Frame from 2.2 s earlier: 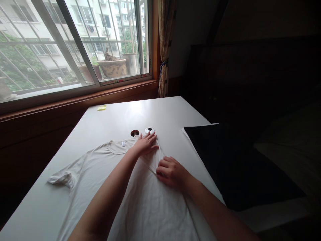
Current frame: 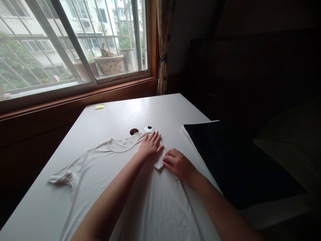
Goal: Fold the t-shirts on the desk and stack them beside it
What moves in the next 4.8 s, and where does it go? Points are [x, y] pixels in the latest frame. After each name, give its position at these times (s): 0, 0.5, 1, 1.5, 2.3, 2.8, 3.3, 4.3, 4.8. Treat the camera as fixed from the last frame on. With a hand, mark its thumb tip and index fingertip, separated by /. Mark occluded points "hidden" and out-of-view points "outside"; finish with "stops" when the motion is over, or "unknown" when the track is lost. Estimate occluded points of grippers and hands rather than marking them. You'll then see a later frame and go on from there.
right hand: [165, 161]/[165, 163] [167, 163]/[170, 164] [155, 154]/[153, 145] [149, 148]/[152, 137] [144, 144]/[145, 133] [146, 144]/[147, 133] [140, 145]/[138, 137] [102, 163]/[95, 163] [109, 156]/[109, 146]

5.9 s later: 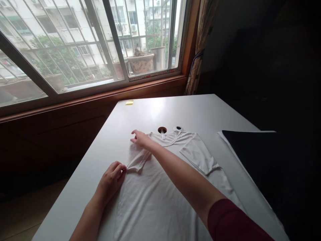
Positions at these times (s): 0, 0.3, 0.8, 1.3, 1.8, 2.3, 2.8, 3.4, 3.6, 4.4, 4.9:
white t-shirt: [163, 193] [164, 193] [165, 195] [165, 194] [164, 194] [164, 194] [166, 196] [166, 192] [166, 191] [162, 176] [163, 171]
left hand: [124, 170]/[127, 171] [125, 171]/[126, 169] [124, 171]/[126, 172] [124, 173]/[126, 174] [126, 173]/[125, 176] [126, 172]/[129, 165] [130, 168]/[135, 157] [148, 148]/[143, 139] [146, 147]/[141, 138] [144, 135]/[140, 128] unknown
right hand: [132, 139]/[131, 135] [134, 167]/[137, 163] [139, 171]/[139, 168] [139, 168]/[140, 168] [130, 153]/[129, 144] [138, 146]/[134, 141] [146, 172]/[141, 160] [185, 147]/[186, 138] [185, 147]/[187, 138] [177, 132]/[181, 125] unknown

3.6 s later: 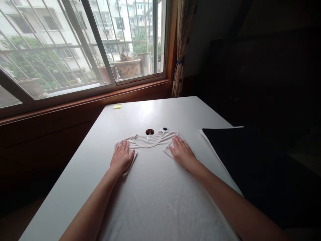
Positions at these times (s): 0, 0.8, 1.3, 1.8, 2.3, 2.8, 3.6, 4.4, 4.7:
white t-shirt: [154, 191] [151, 177] [151, 172] [152, 168] [154, 171] [153, 174] [150, 162] [153, 166] [154, 166]
left hand: [133, 150]/[129, 142] [131, 138]/[127, 132] unknown
right hand: [170, 147]/[173, 138] [163, 133]/[166, 126] unknown

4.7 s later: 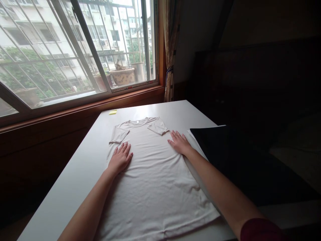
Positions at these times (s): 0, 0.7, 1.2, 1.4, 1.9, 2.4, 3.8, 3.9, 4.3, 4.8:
white t-shirt: [147, 166] [146, 166] [147, 165] [147, 165] [146, 162] [144, 157] [146, 162] stops
left hand: [132, 153]/[130, 145] [131, 162]/[130, 152] [131, 163]/[130, 154] [128, 157]/[127, 147] [125, 144]/[121, 138] [125, 141]/[122, 135] [132, 172]/[133, 160] [132, 174]/[134, 162] [124, 187]/[128, 172] [129, 191]/[133, 174]
right hand: [168, 140]/[170, 133] [163, 157]/[164, 145] [163, 158]/[164, 147] [162, 148]/[163, 141] [158, 137]/[160, 130] [157, 135]/[159, 128] [178, 155]/[177, 146] [178, 155]/[178, 146] [181, 175]/[177, 161] [183, 172]/[181, 157]

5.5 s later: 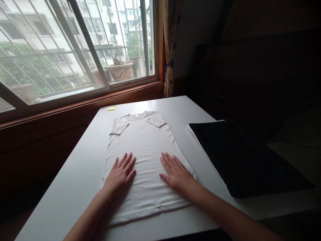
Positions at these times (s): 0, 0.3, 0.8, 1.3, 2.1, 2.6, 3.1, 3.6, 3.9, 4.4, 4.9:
white t-shirt: [145, 157] [146, 157] [146, 157] [145, 163] [145, 165] [131, 164] [124, 167] [126, 168] [129, 167] [125, 172] [125, 170]
right hand: [161, 174]/[160, 158] [162, 175]/[160, 159] [162, 175]/[160, 159] [167, 181]/[164, 164] [178, 190]/[172, 170] [164, 176]/[157, 160] [162, 165]/[154, 153] [171, 172]/[167, 158] [179, 153]/[173, 144] [171, 143]/[166, 135] [162, 171]/[157, 157]

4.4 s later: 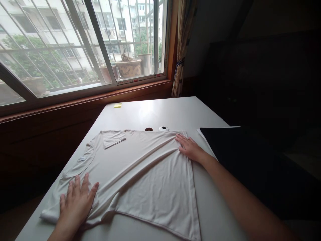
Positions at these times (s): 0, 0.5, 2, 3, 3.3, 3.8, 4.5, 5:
white t-shirt: [130, 174] [130, 173] [142, 174] [144, 166] [145, 164] [144, 167] [145, 171] [144, 170]
left hand: [93, 184]/[86, 174] [95, 172]/[92, 159] [112, 148]/[111, 141] [119, 136]/[116, 131] [116, 135]/[114, 130] [108, 160]/[108, 151] [103, 172]/[105, 161] [120, 163]/[120, 152]
right hand: [180, 147]/[174, 138] [170, 177]/[165, 162] [186, 199]/[176, 178] unknown

